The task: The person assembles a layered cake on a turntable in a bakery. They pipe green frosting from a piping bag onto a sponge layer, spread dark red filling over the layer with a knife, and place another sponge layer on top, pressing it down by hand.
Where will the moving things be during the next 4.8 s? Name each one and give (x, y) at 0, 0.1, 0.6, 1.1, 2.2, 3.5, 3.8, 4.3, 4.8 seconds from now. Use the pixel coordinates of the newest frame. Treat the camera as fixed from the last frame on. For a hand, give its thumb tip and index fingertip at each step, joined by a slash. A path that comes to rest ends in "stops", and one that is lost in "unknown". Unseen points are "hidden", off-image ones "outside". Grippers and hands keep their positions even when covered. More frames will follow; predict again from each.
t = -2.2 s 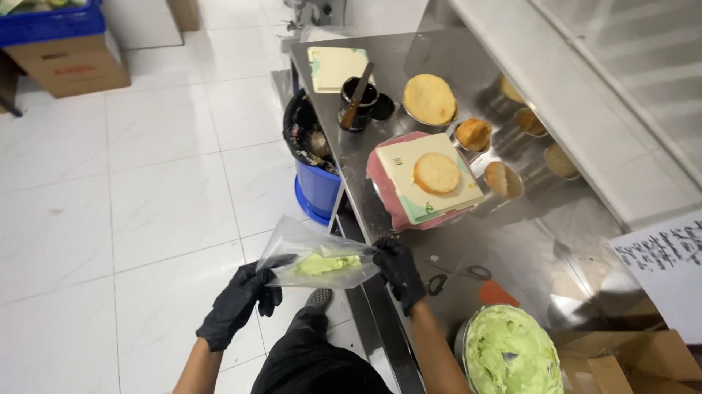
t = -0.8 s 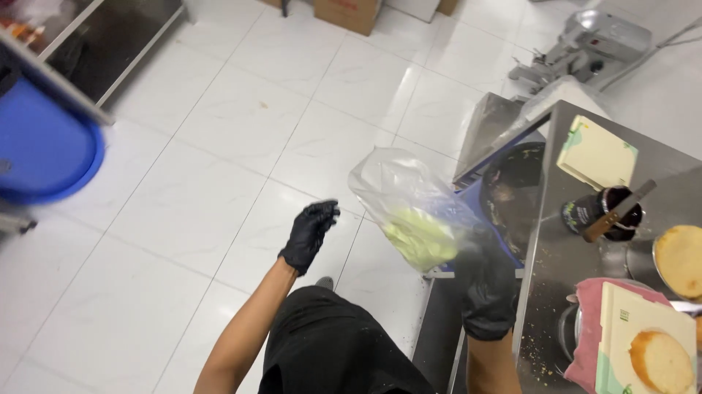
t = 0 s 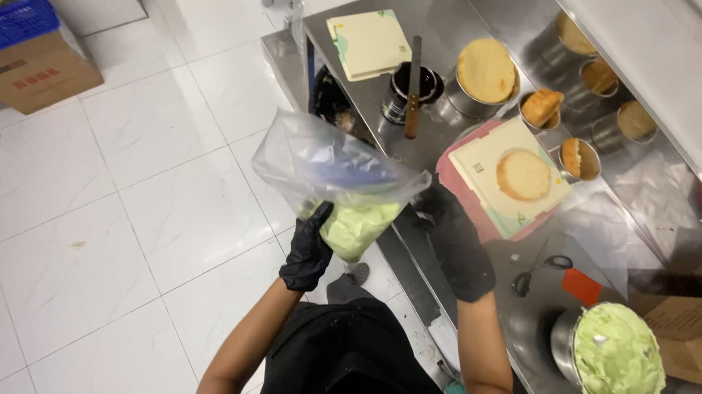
piping bag of green frosting: (349, 208) (367, 202) (380, 209) (380, 165) (378, 252) (508, 312) (537, 305) (559, 291) (551, 273)
left hand: (325, 214)/(329, 199) (342, 199)/(346, 185) (360, 214)/(373, 193) (386, 134)/(395, 140) (384, 210)/(396, 216) (478, 262)/(493, 260) (525, 241)/(554, 257) (589, 202)/(617, 249) (582, 215)/(598, 260)
right hand: (422, 219)/(415, 192) (402, 220)/(404, 179) (391, 194)/(390, 190) (419, 133)/(405, 120) (366, 289)/(377, 271) (517, 324)/(509, 315) (538, 335)/(529, 321) (488, 304)/(502, 290) (519, 293)/(533, 269)

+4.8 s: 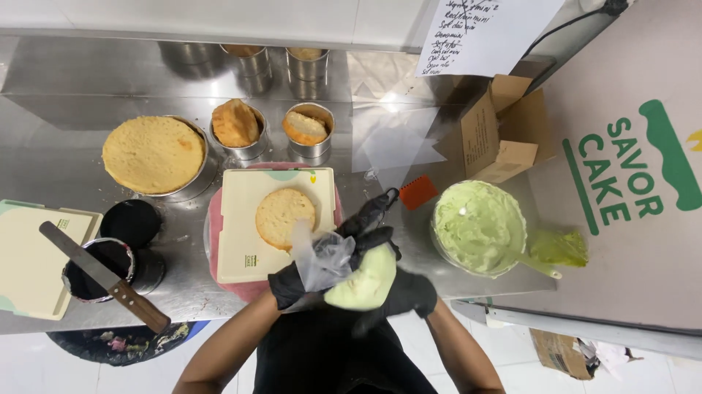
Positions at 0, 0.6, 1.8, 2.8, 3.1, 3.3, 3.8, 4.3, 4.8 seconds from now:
piping bag of green frosting: (356, 278) (404, 242) (330, 297) (295, 262) (311, 242) (316, 240) (318, 246) stops
black-handled scissors: (386, 196) hidden (396, 220) (375, 256) (397, 259) (398, 256) (395, 249) stops
left hand: (313, 220)/(362, 234) (359, 246)/(357, 250) (268, 262)/(324, 259) (231, 236)/(251, 238) (235, 227)/(255, 231) (242, 219)/(264, 229) (250, 231)/(258, 225) (244, 233)/(256, 230) (246, 234)/(256, 231)
right hand: (363, 312)/(350, 277) (411, 303)/(385, 261) (398, 241)/(396, 209) (387, 272)/(382, 258) (392, 287)/(382, 270) (395, 278)/(383, 261) (401, 282)/(380, 254) stops

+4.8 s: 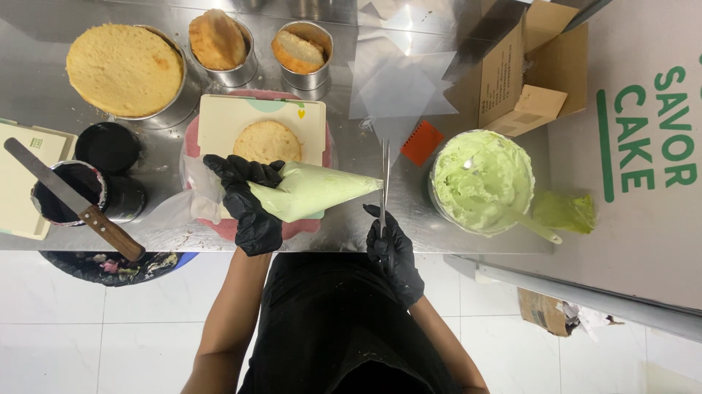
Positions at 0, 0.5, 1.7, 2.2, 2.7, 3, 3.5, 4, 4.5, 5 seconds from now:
piping bag of green frosting: (298, 189) (313, 217) (368, 175) (339, 157) (345, 158) (357, 161) (343, 149) (366, 153) (374, 161) (376, 160)
black-handled scissors: (384, 201) (374, 200) (354, 201) stops
turntable covered with pink cloth: (260, 164) (260, 164) (239, 166) (247, 164) (229, 155) (232, 152) (238, 153) (236, 153) (231, 154) (225, 155)
square cream cake board: (262, 156) (262, 156) (250, 160) (260, 162) (239, 158) (241, 158) (237, 157) (235, 150) (236, 154) (231, 159)
small round sponge layer: (268, 148) (268, 148) (266, 158) (269, 169) (245, 161) (240, 157) (241, 144) (253, 138) (252, 152) (235, 158)
left hand: (222, 166)/(233, 165) (274, 189)/(292, 195) (230, 230)/(249, 226) (200, 235)/(226, 231) (188, 222)/(226, 212) (159, 223)/(202, 206) (160, 219)/(202, 202) (159, 213)/(201, 198) (158, 219)/(196, 206) (163, 219)/(203, 206)
right hand: (376, 238)/(368, 206) (378, 222)/(382, 212) (396, 170)/(383, 149) (362, 147)/(356, 129) (356, 139)/(350, 129) (357, 141)/(359, 130) (306, 115)/(311, 101) (366, 138)/(376, 131) (378, 143)/(389, 136) (381, 140)/(391, 134)

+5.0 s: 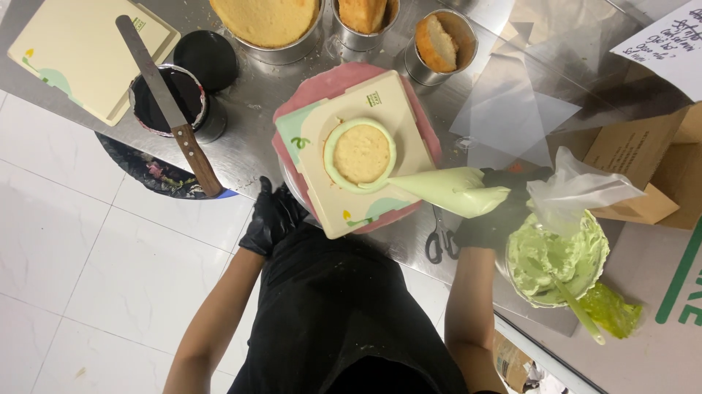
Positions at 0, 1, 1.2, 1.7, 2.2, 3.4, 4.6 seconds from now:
piping bag of green frosting: (467, 192) (477, 167) (483, 170) (478, 175) (506, 207) (421, 201) (421, 201)
long knife with wooden handle: (169, 106) (169, 106) (169, 106) (169, 106) (169, 106) (171, 96) (247, 200)
turntable covered with pink cloth: (356, 149) (366, 149) (365, 148) (359, 146) (361, 148) (303, 143) (303, 143)
square cream cake board: (358, 153) (362, 142) (369, 141) (367, 146) (366, 150) (308, 143) (308, 143)
small round sponge layer: (361, 153) (377, 136) (382, 136) (378, 148) (372, 152) (307, 144) (307, 144)
left hand: (261, 175)/(299, 176) (264, 172)/(303, 173) (266, 172)/(306, 177) (271, 171)/(311, 177) (255, 166)/(293, 171) (225, 198)/(226, 179) (138, 107)/(148, 101)
right hand: (485, 177)/(497, 175) (510, 161)/(526, 162) (514, 164)/(536, 164) (514, 168)/(535, 164) (489, 165)/(505, 175) (216, 165)/(209, 119) (286, 250)/(285, 228)

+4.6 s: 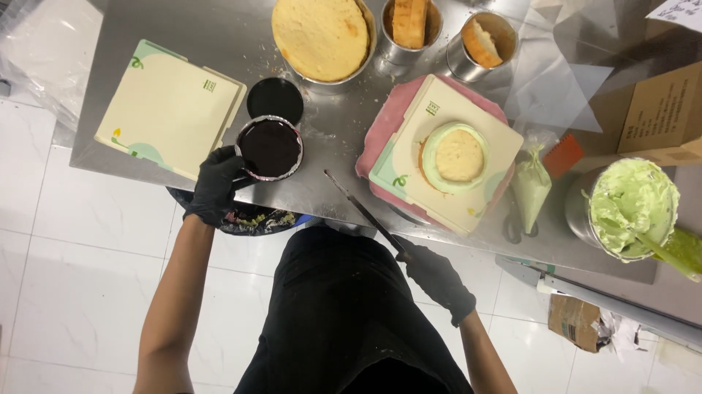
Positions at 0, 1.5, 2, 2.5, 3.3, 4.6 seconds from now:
long knife with wooden handle: (376, 224) (409, 243) (411, 239) (411, 240) (396, 175) (326, 163)
jar of dark red filling: (269, 149) (303, 148) (303, 148) (303, 148) (292, 156) (305, 210)
left hand: (240, 159)/(243, 151) (263, 225)/(261, 212) (251, 245)/(241, 226) (237, 237)/(227, 228) (305, 198)/(256, 144) (288, 217)/(294, 205)
right hand: (412, 263)/(400, 243) (443, 254)/(435, 253) (448, 254)/(436, 246) (450, 261)/(435, 246) (392, 219)/(387, 209) (329, 206)/(326, 186)

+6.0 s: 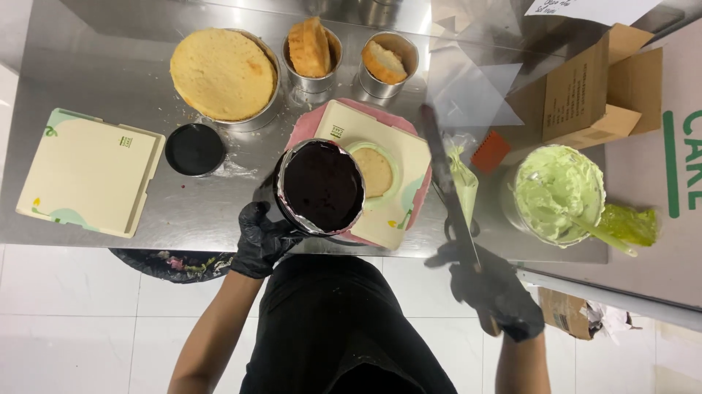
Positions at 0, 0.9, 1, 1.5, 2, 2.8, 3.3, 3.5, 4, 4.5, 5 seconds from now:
long knife with wooden handle: (461, 224) (472, 243) (471, 246) (472, 253) (470, 248) (470, 228) (498, 235) (497, 241) (444, 222) (454, 208) (455, 208)
jar of dark red filling: (316, 188) (328, 188) (328, 186) (326, 177) (329, 181) (332, 180) (337, 164) (332, 154) (258, 184) (244, 237) (266, 264)
left hand: (260, 205)/(288, 193) (279, 202)/(296, 189) (282, 200)/(297, 183) (278, 187)/(299, 167) (278, 188)/(298, 172) (279, 184)/(307, 162) (287, 174)/(314, 154) (279, 167)/(309, 147) (266, 178)/(293, 165) (223, 226)/(249, 207) (235, 258)/(255, 243)
right hand: (498, 289)/(442, 242) (527, 280)/(474, 265) (513, 279)/(478, 277) (527, 286)/(496, 290) (526, 277)/(472, 268) (481, 258)/(467, 214) (486, 259)/(472, 214) (485, 264)/(472, 221) (460, 244)/(456, 215) (469, 232)/(463, 213) (476, 231)/(462, 214)

